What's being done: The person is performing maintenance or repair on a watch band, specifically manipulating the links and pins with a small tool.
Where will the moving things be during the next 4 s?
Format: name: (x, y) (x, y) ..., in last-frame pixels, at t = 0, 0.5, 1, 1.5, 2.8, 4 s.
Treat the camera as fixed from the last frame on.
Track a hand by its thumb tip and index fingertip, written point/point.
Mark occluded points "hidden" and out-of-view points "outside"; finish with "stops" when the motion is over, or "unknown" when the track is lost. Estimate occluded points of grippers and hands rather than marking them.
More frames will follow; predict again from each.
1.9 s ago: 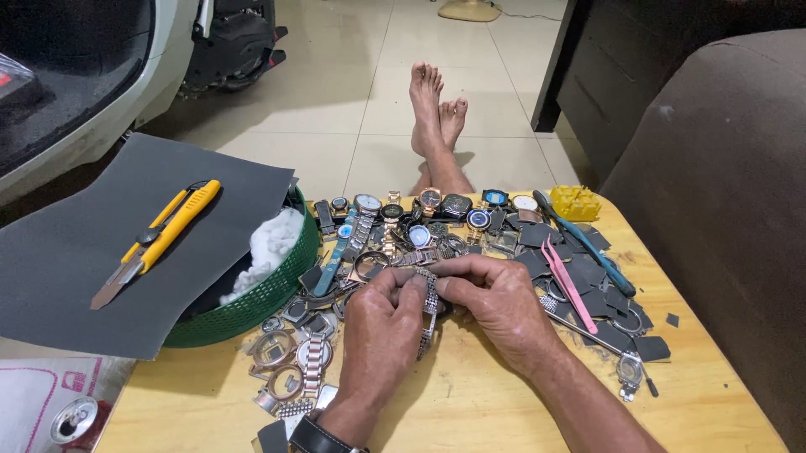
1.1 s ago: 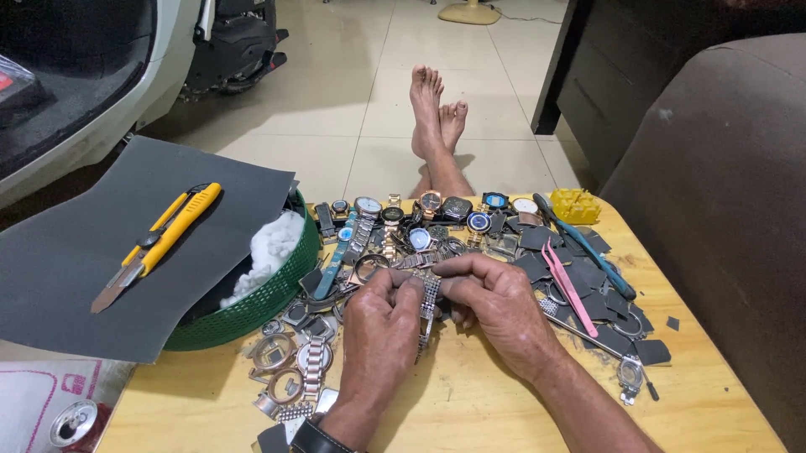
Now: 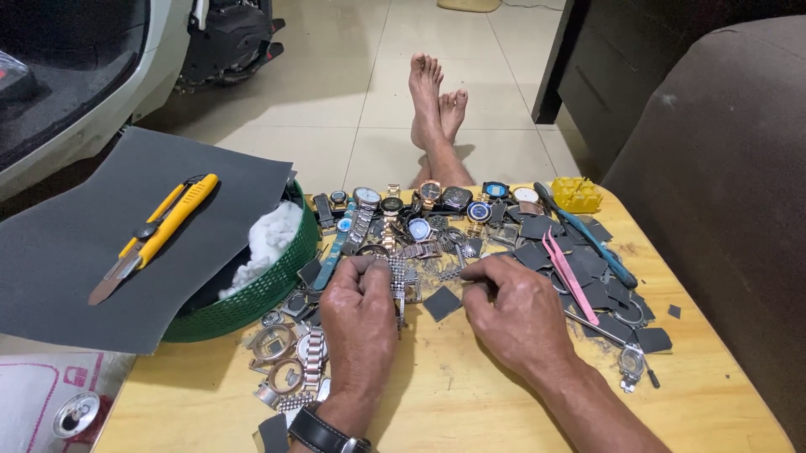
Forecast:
silver metal link watch band: (398, 282) (402, 282) (406, 283) (408, 282) (408, 283) (430, 290)
left hand: (383, 268)/(391, 274) (387, 269)/(395, 271) (389, 269)/(397, 272) (392, 268)/(400, 269) (393, 269)/(401, 270) (421, 277)/(427, 282)
right hand: (475, 291)/(466, 277) (479, 281)/(474, 273) (467, 281)/(465, 283) (474, 281)/(484, 276) (478, 267)/(478, 263) (447, 278)/(447, 262)

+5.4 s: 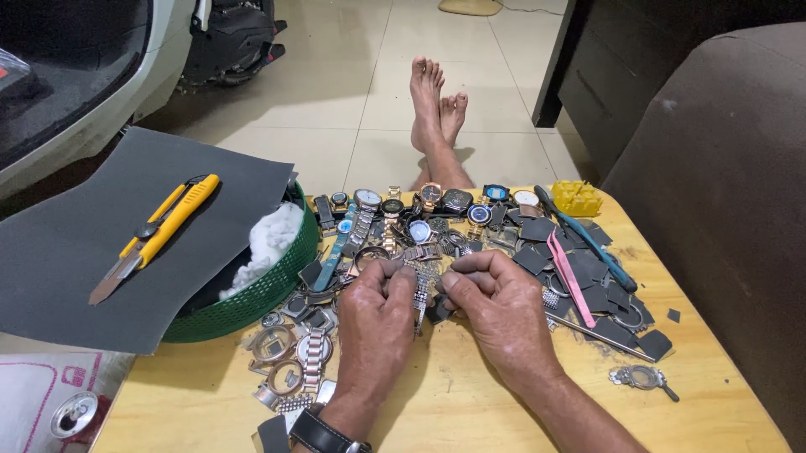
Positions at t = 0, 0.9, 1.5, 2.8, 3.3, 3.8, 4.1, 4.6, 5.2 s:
silver metal link watch band: (422, 289) (420, 291) (420, 291) (425, 291) (425, 291) (426, 292) (423, 291) (430, 309) (440, 305)
small metal watchmaker's hammer: (577, 327) (577, 327) (577, 327) (577, 327) (577, 327) (577, 327) (577, 327) (577, 327) (517, 294)
left hand: (408, 289)/(417, 294) (409, 277)/(416, 282) (408, 277)/(417, 282) (412, 278)/(421, 284) (412, 278)/(421, 286) (414, 279)/(424, 292) (414, 280)/(427, 285) (443, 317)/(449, 312) (443, 309)/(439, 314)
right hand: (448, 284)/(452, 268) (446, 285)/(449, 271) (447, 285)/(450, 271) (444, 289)/(445, 271) (446, 288)/(446, 265) (442, 289)/(441, 269) (439, 292)/(426, 267) (453, 299)/(436, 294) (511, 297)/(519, 287)

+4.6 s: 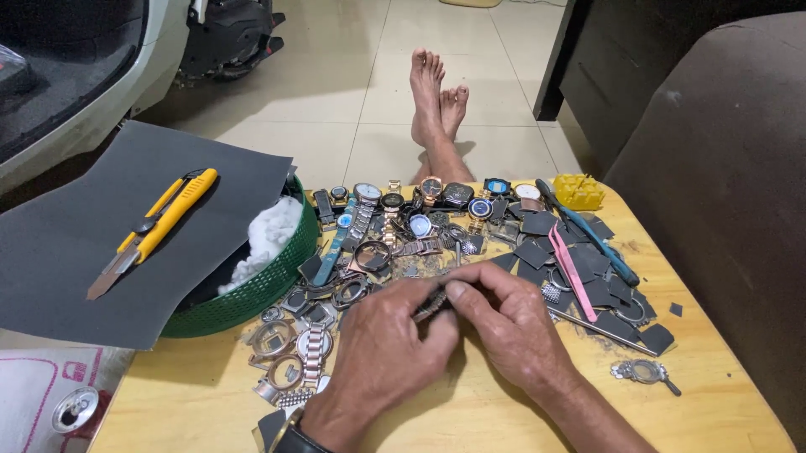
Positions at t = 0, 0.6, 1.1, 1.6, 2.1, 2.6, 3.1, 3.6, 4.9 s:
small metal watchmaker's hammer: (577, 321) (519, 290) (493, 276) (484, 287) (471, 292) (481, 286) (473, 291) (475, 290) (487, 283)
right hand: (453, 295)/(437, 290) (512, 293)/(520, 283) (502, 290)/(496, 282) (490, 303)/(487, 290) (485, 306)/(478, 291) (489, 301)/(485, 293) (490, 301)/(484, 293) (484, 306)/(477, 293) (498, 298)/(494, 288)

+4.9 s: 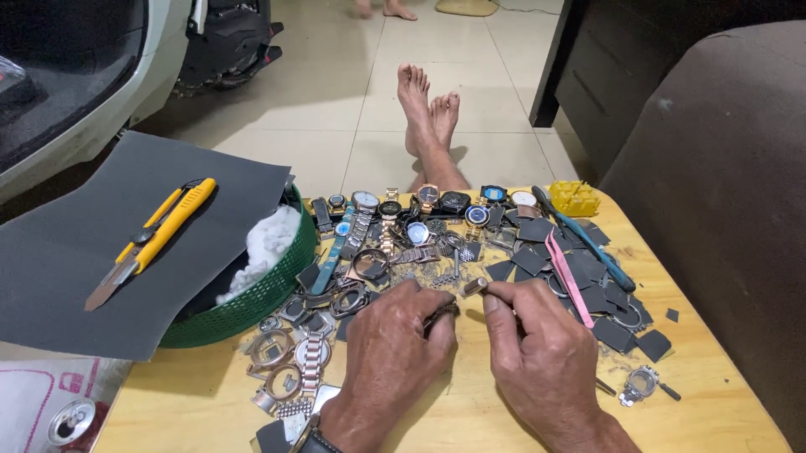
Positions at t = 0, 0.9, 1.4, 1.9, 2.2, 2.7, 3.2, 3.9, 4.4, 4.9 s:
silver metal link watch band: (441, 312) (427, 308) (442, 312) (388, 272) (360, 279) (372, 275) (370, 274) (354, 275) (357, 274) (362, 275)
small metal watchmaker's hammer: (481, 291) (495, 292) (563, 338) stops
left hand: (443, 322)/(445, 325) (438, 313)/(435, 300) (435, 299)/(442, 301) (390, 277)/(405, 279) (346, 266)/(368, 269) (362, 268)/(381, 275) (361, 266)/(380, 273) (338, 265)/(362, 267) (342, 263)/(363, 268) (351, 266)/(368, 264)
right hand: (494, 304)/(490, 294) (509, 303)/(504, 292) (459, 322)/(450, 296) (461, 311)/(458, 302) (453, 307)/(457, 294) (433, 311)/(447, 282) (418, 301)/(427, 274) (395, 323)/(393, 296) (433, 300)/(454, 270) (445, 304)/(457, 271)

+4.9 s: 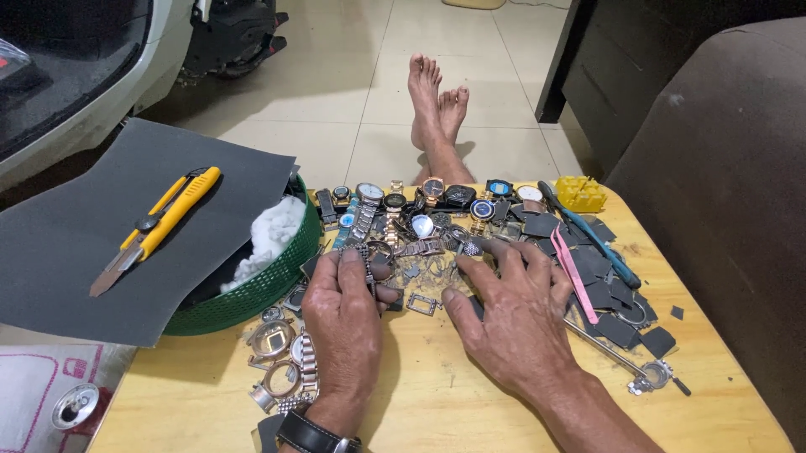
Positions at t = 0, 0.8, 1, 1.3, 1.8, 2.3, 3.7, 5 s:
silver metal link watch band: (365, 267) (367, 269) (367, 267) (368, 268) (366, 267) (367, 268) (375, 268) (437, 285)
left hand: (355, 258)/(372, 257) (356, 260)/(374, 260) (357, 258)/(375, 261) (357, 258)/(375, 260) (353, 259)/(373, 260) (353, 257)/(376, 261) (367, 263)/(383, 266) (427, 289)/(434, 308)
right hand: (448, 298)/(461, 264) (440, 274)/(465, 243) (418, 275)/(438, 240) (411, 283)/(412, 258) (407, 292)/(404, 278) (402, 289)/(397, 268) (447, 296)/(444, 294) (467, 290)/(460, 275)

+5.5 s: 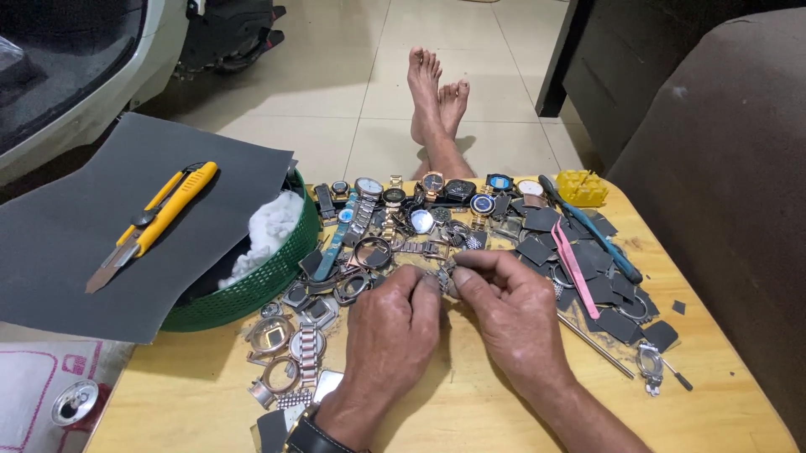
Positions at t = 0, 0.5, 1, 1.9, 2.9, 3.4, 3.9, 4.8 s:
silver metal link watch band: (445, 281) (441, 284) (437, 285) (433, 293) (440, 292) (440, 283) (442, 286) (442, 296)
left hand: (429, 284)/(432, 305) (435, 290)/(439, 312) (430, 289)/(435, 294) (423, 280)/(431, 287) (433, 287)/(440, 291) (439, 292)/(444, 281) (437, 292)/(443, 284) (431, 288)/(440, 296)
right hand: (461, 282)/(458, 259) (455, 286)/(443, 266) (456, 289)/(448, 259) (451, 291)/(445, 261) (456, 291)/(450, 264) (458, 295)/(454, 282) (462, 282)/(462, 268) (459, 289)/(464, 244)

